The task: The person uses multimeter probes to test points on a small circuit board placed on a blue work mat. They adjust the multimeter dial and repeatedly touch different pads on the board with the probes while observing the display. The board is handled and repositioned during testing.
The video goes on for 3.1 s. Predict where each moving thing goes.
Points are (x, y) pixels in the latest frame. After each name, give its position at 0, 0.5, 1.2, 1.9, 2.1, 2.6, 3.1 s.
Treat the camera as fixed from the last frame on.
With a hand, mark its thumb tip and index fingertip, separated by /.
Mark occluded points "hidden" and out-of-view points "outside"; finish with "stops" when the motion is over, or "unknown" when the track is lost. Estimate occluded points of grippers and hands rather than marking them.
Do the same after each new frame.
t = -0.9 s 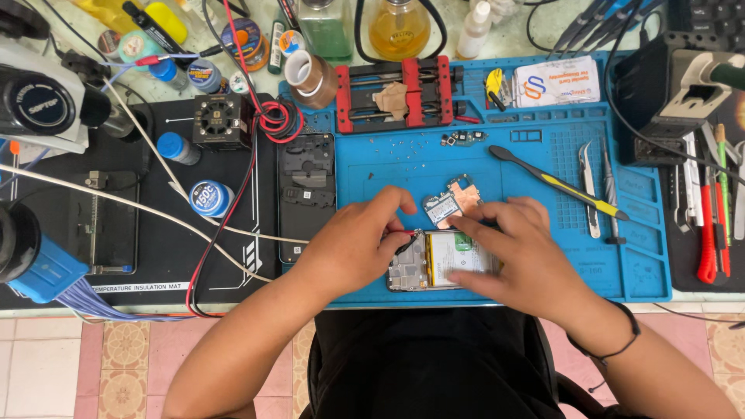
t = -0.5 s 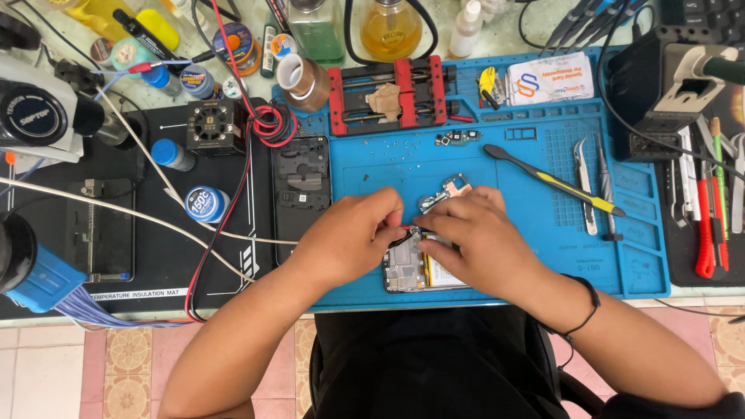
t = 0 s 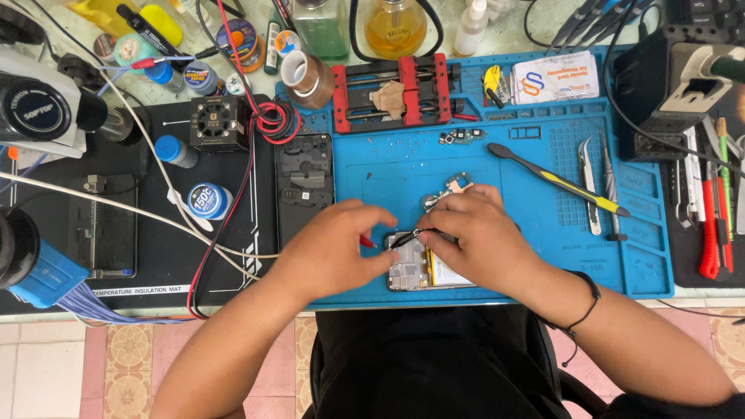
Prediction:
small circuit board with copper foil: (448, 192) (448, 192) (450, 205) (463, 178) (463, 176) (461, 160) (465, 158)
red and black test probes with white leads: (387, 241) (410, 231) (362, 241) (253, 258) (157, 259) (248, 329) (248, 329)
left hand: (392, 254)/(391, 224) (408, 245)/(399, 238) (367, 252)/(361, 239) (269, 268)/(262, 246) (202, 271)/(191, 247) outside/(290, 382) (232, 315)/(210, 316)
right hand: (423, 241)/(422, 230) (429, 235)/(423, 226) (465, 218)/(444, 187) (466, 205)/(470, 168) (471, 195)/(469, 163) (468, 191)/(465, 160) (472, 191)/(471, 164)

